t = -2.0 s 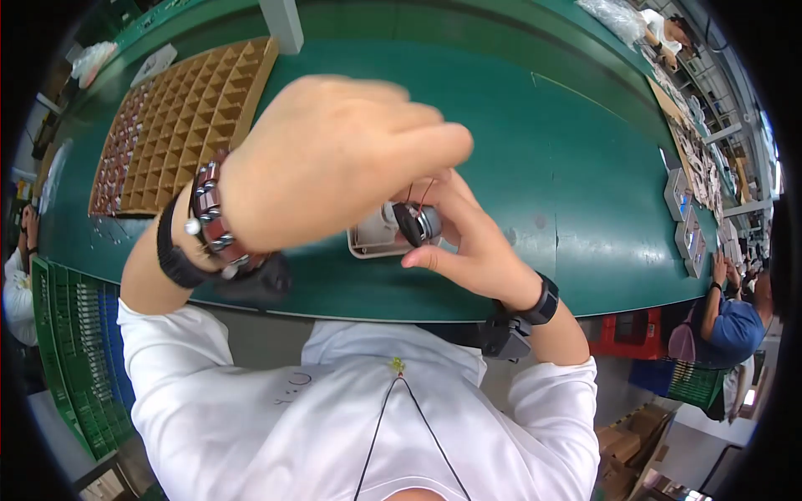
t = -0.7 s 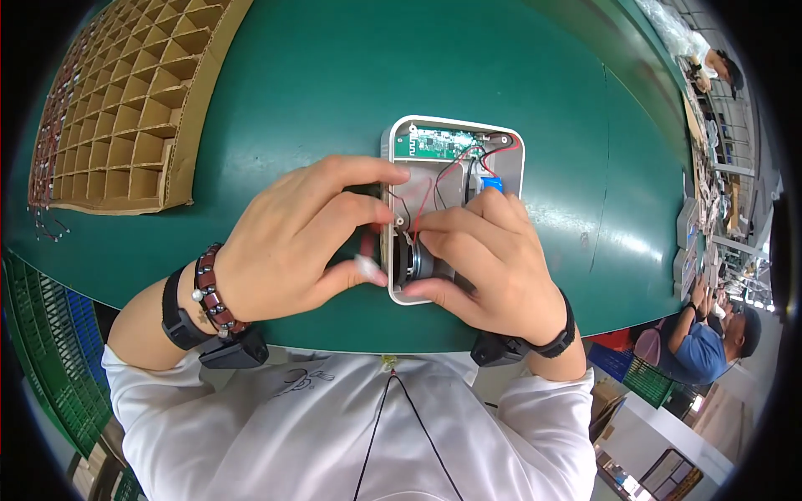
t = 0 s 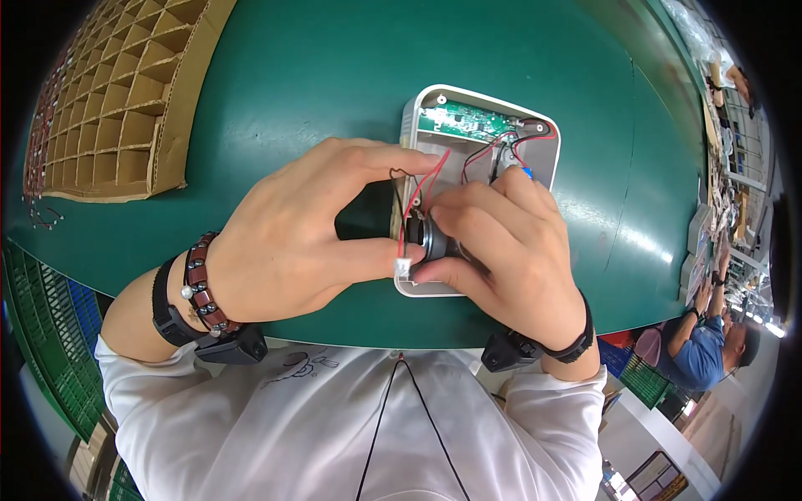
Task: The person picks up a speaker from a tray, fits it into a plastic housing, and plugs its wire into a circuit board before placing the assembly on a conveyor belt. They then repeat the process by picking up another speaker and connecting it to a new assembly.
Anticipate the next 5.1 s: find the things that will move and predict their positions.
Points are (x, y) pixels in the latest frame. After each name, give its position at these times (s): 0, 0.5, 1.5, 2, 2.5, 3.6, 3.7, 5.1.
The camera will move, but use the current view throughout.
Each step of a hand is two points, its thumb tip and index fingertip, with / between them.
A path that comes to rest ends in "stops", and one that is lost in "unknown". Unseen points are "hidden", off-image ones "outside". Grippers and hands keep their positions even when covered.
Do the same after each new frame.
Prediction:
white plastic housing with circuit board: (477, 192) (474, 190) (467, 202) (467, 202) (467, 202) (464, 203) (463, 209) (473, 231)
left hand: (381, 269)/(410, 251) (372, 268)/(390, 262) (384, 177)/(386, 136) (465, 159)/(445, 175) (443, 173)/(421, 176) (416, 127)/(437, 101) (421, 129)/(437, 103) (415, 148)/(439, 109)
right hand: (430, 277)/(447, 234) (432, 274)/(441, 223) (436, 135)/(468, 129) (476, 140)/(494, 116) (515, 161)/(518, 151) (522, 179)/(528, 170) (518, 165)/(522, 154) (515, 174)/(516, 166)

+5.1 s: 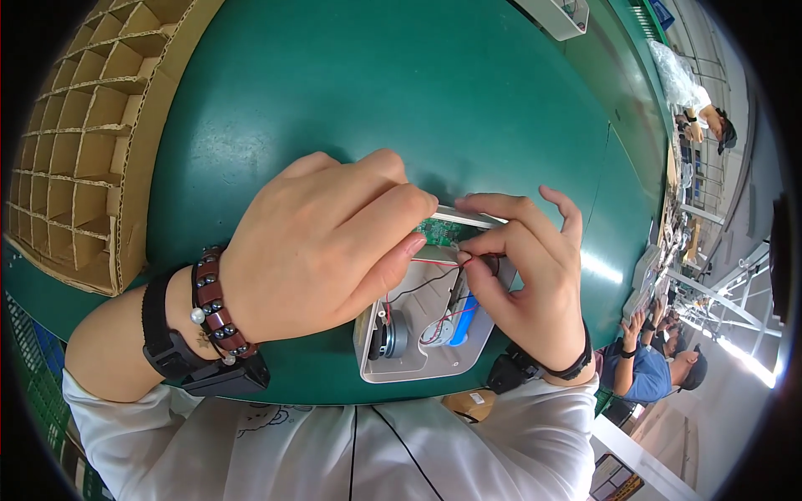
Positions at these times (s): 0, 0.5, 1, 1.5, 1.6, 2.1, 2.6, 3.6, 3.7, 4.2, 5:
white plastic housing with circuit board: (429, 298) (433, 295) (419, 293) (415, 230) (500, 211) (645, 259) stops
round black speaker with wire: (388, 336) (396, 334) (388, 338) (398, 287) hidden hidden hidden hidden hidden hidden hidden
white plastic housing with circuit board: (555, 13) (555, 13) (555, 13) (555, 13) (555, 13) (622, 87) (473, 291) (448, 277) (449, 284) (501, 383) (449, 257)
round black speaker with wire: hidden hidden hidden hidden hidden hidden hidden hidden hidden (575, 366) (513, 341)
left hand: (386, 239)/(416, 204) (390, 235)/(414, 198) (390, 241)/(410, 201) (637, 190)/(650, 122) (629, 107)/(652, 87) (584, 86)/(592, 91) (450, 321)/(454, 313) unknown
right hand: (477, 259)/(481, 257) (470, 256)/(483, 253) (453, 301)/(469, 269) (411, 319)/(393, 314) (503, 291)/(501, 277) (541, 302)/(566, 285) (466, 294)/(495, 238) (456, 301)/(480, 278) (458, 305)/(480, 284) (466, 351)/(591, 360) (503, 372)/(533, 307)

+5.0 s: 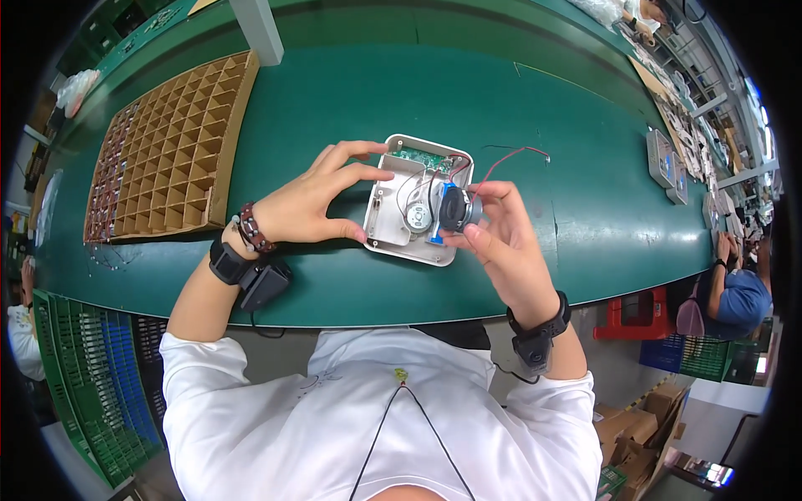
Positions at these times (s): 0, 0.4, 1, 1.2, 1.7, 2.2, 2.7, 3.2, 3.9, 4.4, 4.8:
white plastic housing with circuit board: (419, 200) (432, 208) (443, 217) (443, 218) (444, 217) (443, 220) (443, 218) stops
round black speaker with wire: (459, 209) (405, 234) (414, 246) stops
left hand: (367, 238)/(385, 179) (386, 274)/(389, 200) (399, 284)/(387, 212) (399, 285)/(388, 213) (398, 291)/(398, 244) (398, 293)/(392, 257) (399, 290)/(392, 258) (395, 287)/(394, 256) (395, 281)/(392, 266) (443, 194)/(435, 180) (435, 189)/(432, 180)
right hand: (457, 232)/(467, 184) (419, 262)/(429, 225) (430, 267)/(432, 232) (428, 270)/(429, 237) (429, 267)/(430, 239) unknown

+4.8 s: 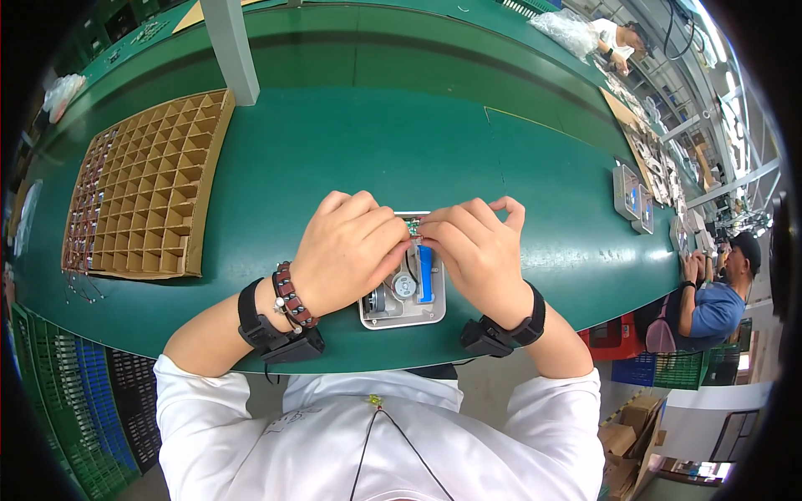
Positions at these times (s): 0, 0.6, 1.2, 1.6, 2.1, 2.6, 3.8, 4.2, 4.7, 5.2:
white plastic housing with circuit board: (402, 272) (397, 271) (393, 265) (389, 264) (389, 260) (388, 260) (372, 247) (402, 256) (613, 186) (641, 207)
left hand: (399, 247)/(396, 240) (375, 220)/(371, 208) (369, 229)/(370, 220) stops
right hand: (433, 238)/(432, 235) (412, 241)/(406, 235) (431, 246)/(418, 237) (427, 251)/(421, 240) (428, 248)/(424, 240) (425, 245)/(422, 237) (413, 269)/(416, 246) (374, 335)/(365, 303) (576, 195)/(575, 178) (612, 212)/(611, 206)

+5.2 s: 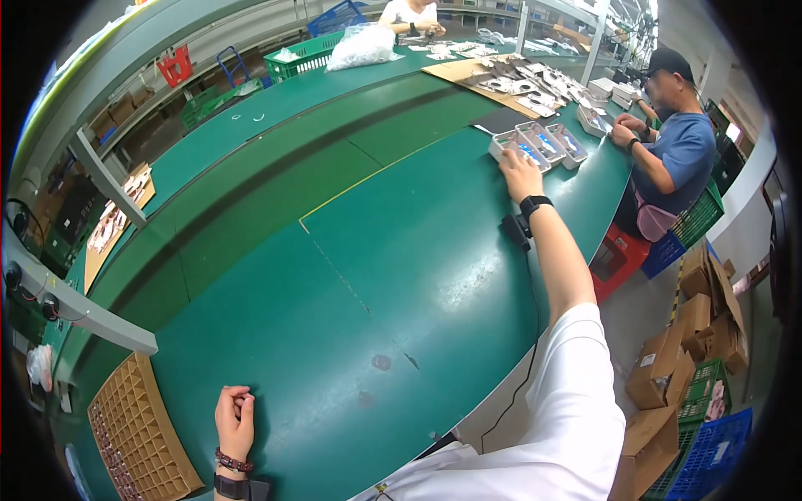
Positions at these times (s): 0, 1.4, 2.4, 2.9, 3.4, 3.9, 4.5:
white plastic housing with circuit board: (519, 153) (538, 161) stops
round black speaker with wire: hidden (123, 451) (258, 398) (285, 407) (281, 376) (286, 374) (290, 367)
left hand: (245, 398)/(244, 392) (125, 459)/(124, 461) (229, 389)/(237, 397) (253, 384)/(250, 384) (283, 396)/(259, 366) (293, 394)/(269, 363) (293, 392)/(275, 357)
right hand: (507, 176)/(502, 170) (254, 393)/(249, 397) (262, 415)/(233, 379) (284, 395)/(271, 381) (286, 378)/(280, 357) (289, 360)/(281, 359) (292, 345)/(281, 354)

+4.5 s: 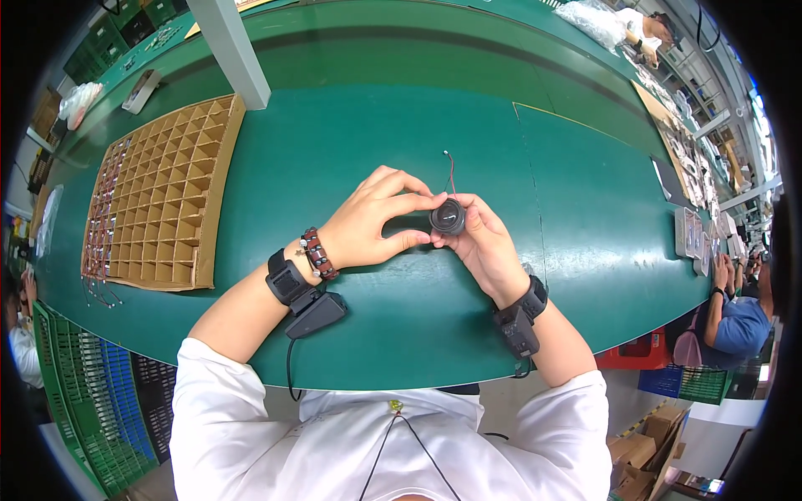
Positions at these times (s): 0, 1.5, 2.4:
left hand: (427, 243)/(441, 198) (429, 222)/(427, 205) outside

